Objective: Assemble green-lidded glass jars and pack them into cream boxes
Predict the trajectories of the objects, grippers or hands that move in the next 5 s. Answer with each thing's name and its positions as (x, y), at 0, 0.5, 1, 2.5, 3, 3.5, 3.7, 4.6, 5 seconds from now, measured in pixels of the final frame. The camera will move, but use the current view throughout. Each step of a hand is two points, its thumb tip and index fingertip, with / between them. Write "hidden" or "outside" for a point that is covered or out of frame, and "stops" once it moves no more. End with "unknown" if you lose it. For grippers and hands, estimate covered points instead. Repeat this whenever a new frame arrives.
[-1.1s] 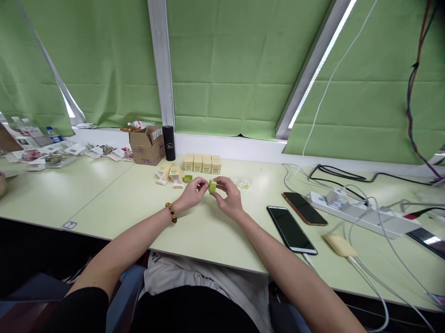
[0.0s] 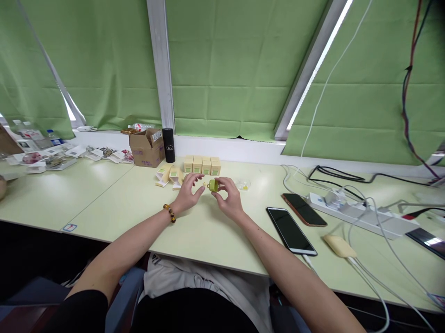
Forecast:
green jar lid: (213, 185) (210, 187) (209, 187) (209, 186) (209, 186) (207, 188) (207, 189) (202, 178) (200, 179)
left hand: (205, 187)/(205, 176) (210, 192)/(212, 179) (209, 193)/(212, 181) (210, 192)/(211, 180) (210, 191)/(211, 179) (203, 182)/(202, 196) (203, 181)/(203, 199) (204, 183)/(203, 174) (200, 181)/(202, 182)
right hand: (214, 191)/(214, 180) (214, 193)/(210, 187) (214, 194)/(207, 187) (215, 193)/(207, 187) (213, 193)/(210, 184) (213, 193)/(209, 182) (210, 194)/(209, 183) (231, 184)/(228, 179) (228, 188)/(224, 179)

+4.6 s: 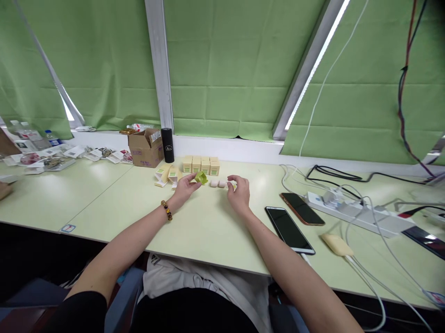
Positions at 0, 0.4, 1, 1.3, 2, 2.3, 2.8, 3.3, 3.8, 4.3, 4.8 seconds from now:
white plastic lid insert: (222, 184) (222, 184) (221, 182) (218, 179) (217, 182) (215, 184) (213, 181) (212, 184) (209, 185) (207, 183) (207, 187)
left hand: (203, 183)/(202, 174) (199, 181)/(201, 181) (198, 180)/(201, 178) (196, 179)/(198, 177) (198, 181)/(201, 177) (200, 182)/(202, 176) (203, 182)/(203, 174) (207, 187)/(206, 177) (210, 190)/(208, 177) (209, 189)/(206, 173) (209, 189)/(211, 180)
right hand: (230, 183)/(227, 179) (227, 187)/(223, 179) (225, 183)/(221, 180) (223, 176)/(218, 178) (216, 186)/(217, 178) (211, 190)/(214, 176) (212, 182)/(213, 178) (211, 184)/(210, 181) (208, 185)/(209, 182) (205, 187)/(207, 183) (209, 191)/(205, 182)

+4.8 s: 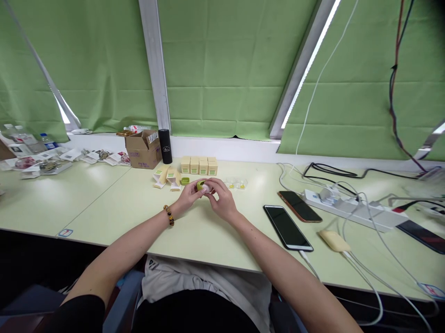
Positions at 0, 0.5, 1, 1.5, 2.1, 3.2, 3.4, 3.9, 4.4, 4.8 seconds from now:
white plastic lid insert: (205, 188) (204, 187) (208, 187) (209, 185) (210, 188) (211, 187) (211, 187) (211, 182) (214, 181) (211, 183)
right hand: (207, 191)/(203, 183) (209, 191)/(201, 182) (206, 186)/(206, 185) (210, 183)/(209, 183) (209, 184)/(209, 186) (210, 183)/(209, 185) (211, 182)/(209, 185) (211, 181)/(212, 180) (216, 181)/(220, 179) (209, 185)/(211, 179)

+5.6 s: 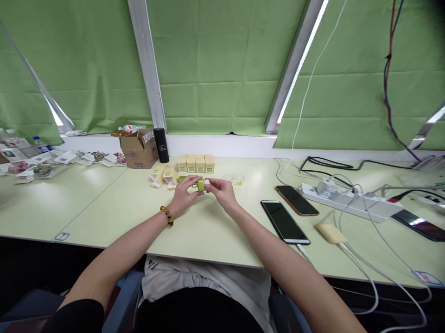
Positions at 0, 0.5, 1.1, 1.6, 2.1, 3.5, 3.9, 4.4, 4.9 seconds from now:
left hand: (203, 191)/(203, 178) (207, 192)/(205, 180) (198, 180)/(201, 180) (203, 185)/(206, 189) (205, 186)/(207, 187) (204, 186)/(205, 179) (204, 186)/(205, 179) (203, 186)/(207, 181) (205, 186)/(206, 184)

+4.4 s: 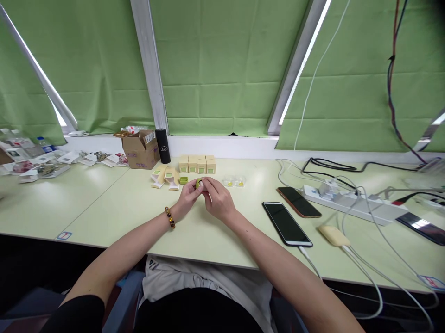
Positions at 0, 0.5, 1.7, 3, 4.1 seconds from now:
left hand: (205, 187)/(208, 182) (206, 187)/(207, 185) (204, 185)/(209, 181) (205, 191)/(201, 177) (193, 175)/(198, 180)
right hand: (206, 190)/(199, 178) (206, 191)/(201, 178) (204, 190)/(207, 177) (214, 181)/(211, 179) (233, 183)/(228, 183)

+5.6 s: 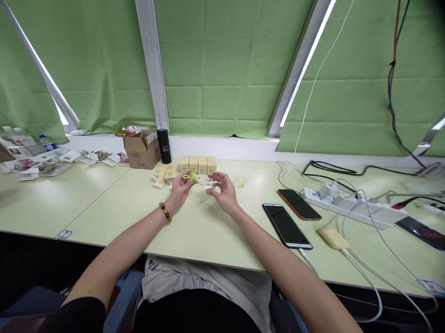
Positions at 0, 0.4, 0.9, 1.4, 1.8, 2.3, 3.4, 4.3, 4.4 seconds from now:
green jar lid: (193, 176) (193, 175) (199, 179) (201, 180) (203, 182) stops
left hand: (195, 180)/(191, 172) (194, 179)/(191, 169) (200, 183)/(200, 173) (201, 184)/(202, 174) (203, 187)/(205, 176) (204, 187)/(197, 173) (206, 187)/(202, 176) stops
right hand: (206, 190)/(214, 175) (211, 180)/(210, 178) (211, 180)/(209, 183) (211, 181)/(208, 183) (211, 181)/(208, 183) (213, 180)/(212, 180) (209, 185)/(208, 176) (207, 189)/(208, 173) (206, 189)/(208, 173)

